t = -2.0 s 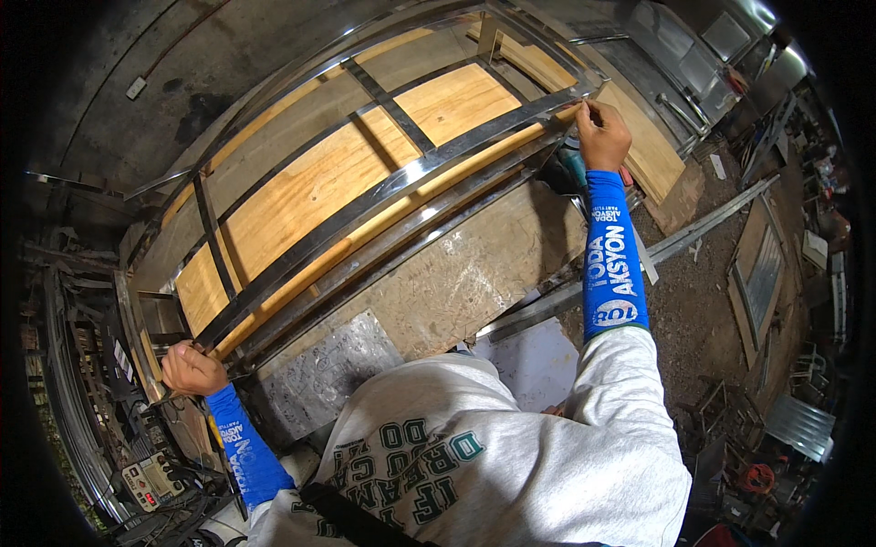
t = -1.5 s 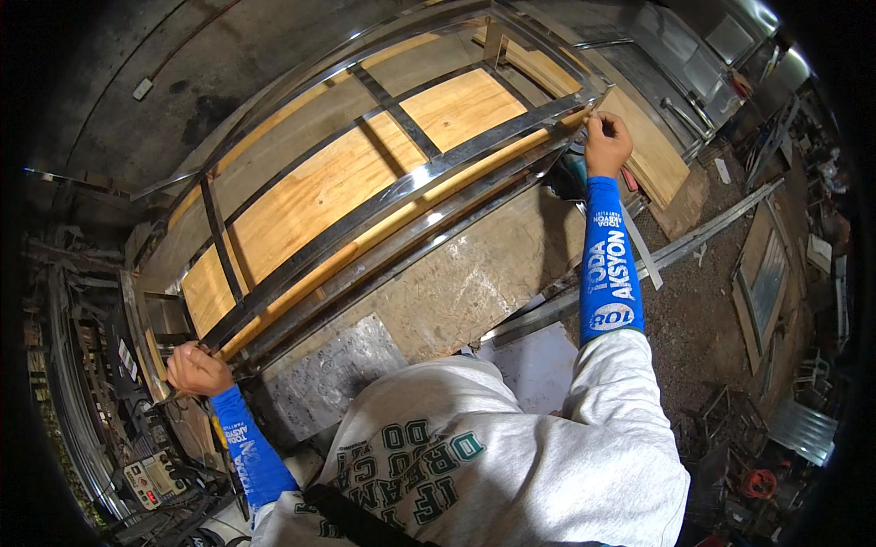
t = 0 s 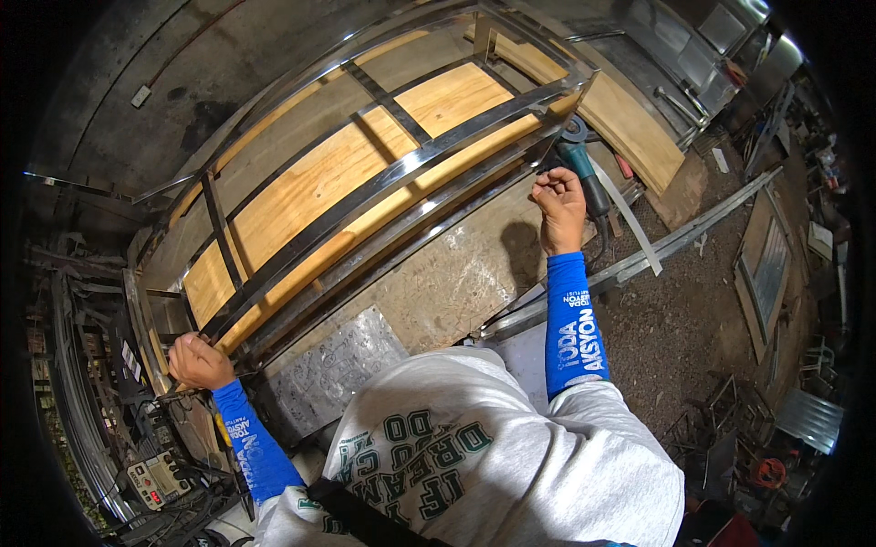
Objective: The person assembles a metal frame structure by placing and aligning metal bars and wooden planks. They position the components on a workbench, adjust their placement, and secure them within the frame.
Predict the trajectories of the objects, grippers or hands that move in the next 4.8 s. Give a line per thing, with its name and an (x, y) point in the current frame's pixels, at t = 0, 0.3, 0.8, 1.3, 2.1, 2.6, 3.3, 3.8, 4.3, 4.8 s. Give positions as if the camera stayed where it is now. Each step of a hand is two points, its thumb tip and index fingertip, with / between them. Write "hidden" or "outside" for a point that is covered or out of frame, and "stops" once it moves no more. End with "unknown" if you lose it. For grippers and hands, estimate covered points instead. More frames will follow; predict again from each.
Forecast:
steel frame with plywood panels: (356, 185) (356, 179) (321, 185) (293, 200) (286, 218) (343, 156) (357, 152) stops
right hand: (534, 186)/(548, 169) (521, 210)/(534, 192) (519, 172)/(516, 163) (530, 83)/(523, 74) (542, 83)/(531, 76) (512, 95)/(509, 91) (514, 93)/(510, 92) (510, 92)/(507, 95) (516, 92)/(512, 93) (519, 91)/(515, 93)

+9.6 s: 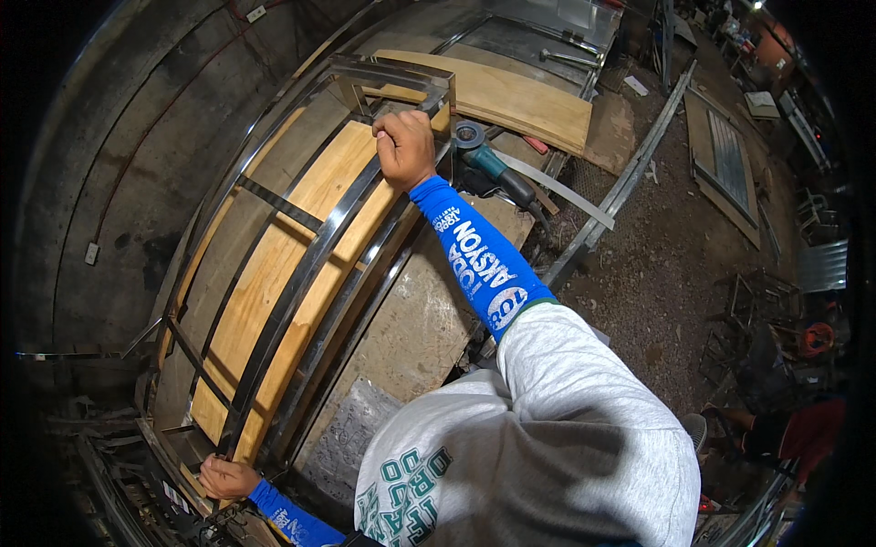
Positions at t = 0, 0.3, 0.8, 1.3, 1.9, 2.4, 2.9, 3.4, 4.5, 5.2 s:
steel frame with plywood panels: (281, 254) (280, 254) (281, 255) (281, 255) (280, 255) (281, 255) (276, 271) (242, 318) (246, 317) (249, 332)

